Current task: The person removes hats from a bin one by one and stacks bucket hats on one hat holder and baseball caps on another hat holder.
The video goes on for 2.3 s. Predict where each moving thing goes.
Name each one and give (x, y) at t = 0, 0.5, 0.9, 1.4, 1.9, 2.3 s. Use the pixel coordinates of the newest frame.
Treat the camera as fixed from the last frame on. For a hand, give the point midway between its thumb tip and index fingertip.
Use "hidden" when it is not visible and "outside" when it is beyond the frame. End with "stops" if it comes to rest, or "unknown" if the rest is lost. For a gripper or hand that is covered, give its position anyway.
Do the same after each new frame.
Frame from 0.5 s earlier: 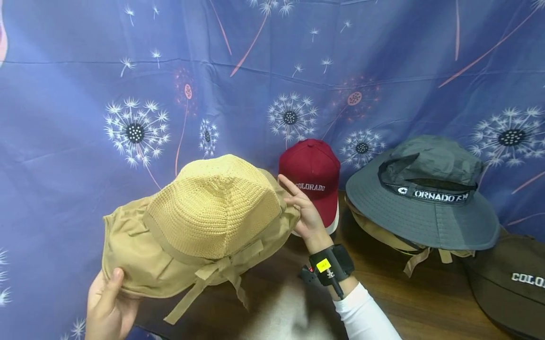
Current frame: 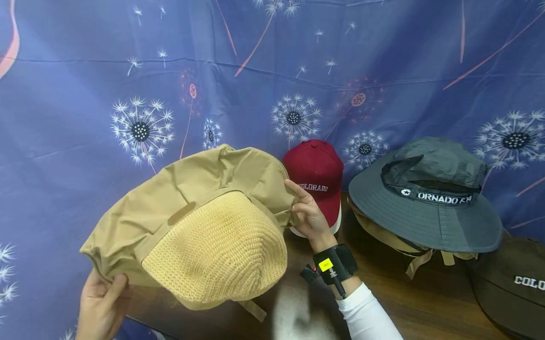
tan woven sun hat with bow: (204, 227) (206, 232) (213, 208) (227, 195) (250, 168) (309, 135)
left hand: (123, 268) (127, 274) (127, 239) (139, 224) (157, 192) (217, 164)
right hand: (292, 195) (294, 196) (299, 180) (313, 173) (339, 151) (394, 130)

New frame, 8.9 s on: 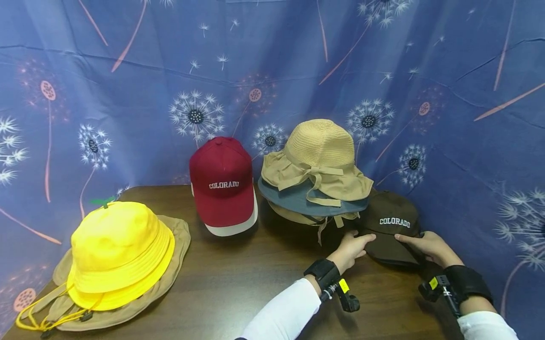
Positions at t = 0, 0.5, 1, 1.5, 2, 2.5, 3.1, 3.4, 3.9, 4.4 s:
brown Colorado baseball cap: (393, 227) (397, 224) (407, 218) (415, 208) (413, 206) (425, 188) (438, 196) (439, 195) (386, 193) (306, 164)
left hand: (374, 237) (379, 236) (385, 229) (388, 224) (405, 251) (413, 273) (403, 229) (399, 211) (363, 214) (321, 210)
right hand: (417, 239) (420, 241) (441, 230) (447, 223) (452, 221) (462, 208) (489, 213) (490, 214) (431, 201) (390, 178)

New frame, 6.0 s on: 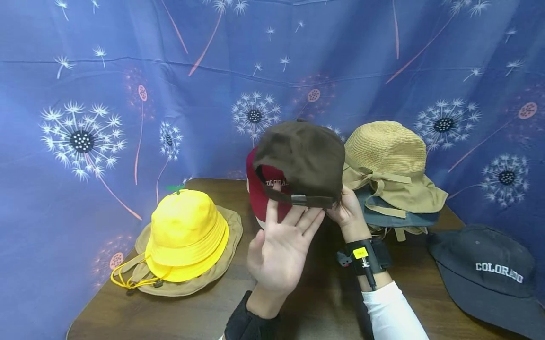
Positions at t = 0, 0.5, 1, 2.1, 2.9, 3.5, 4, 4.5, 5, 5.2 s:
brown Colorado baseball cap: (301, 162) (319, 168) (306, 155) (246, 168) (259, 198) (281, 193) (266, 238) (262, 218) (256, 193) (254, 203)
left hand: (277, 203) (302, 216) (265, 193) (234, 185) (213, 200) (207, 214) unknown

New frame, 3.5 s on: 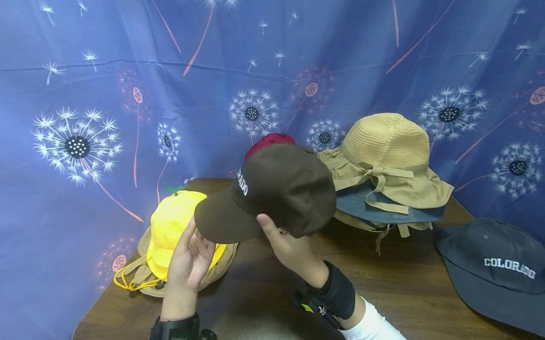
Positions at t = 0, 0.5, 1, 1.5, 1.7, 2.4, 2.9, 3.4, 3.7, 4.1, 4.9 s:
brown Colorado baseball cap: (272, 193) (262, 238) (256, 219) (248, 193) (246, 204) (254, 143) (271, 150) (274, 163) (275, 170) stops
right hand: (270, 217) (264, 262) unknown

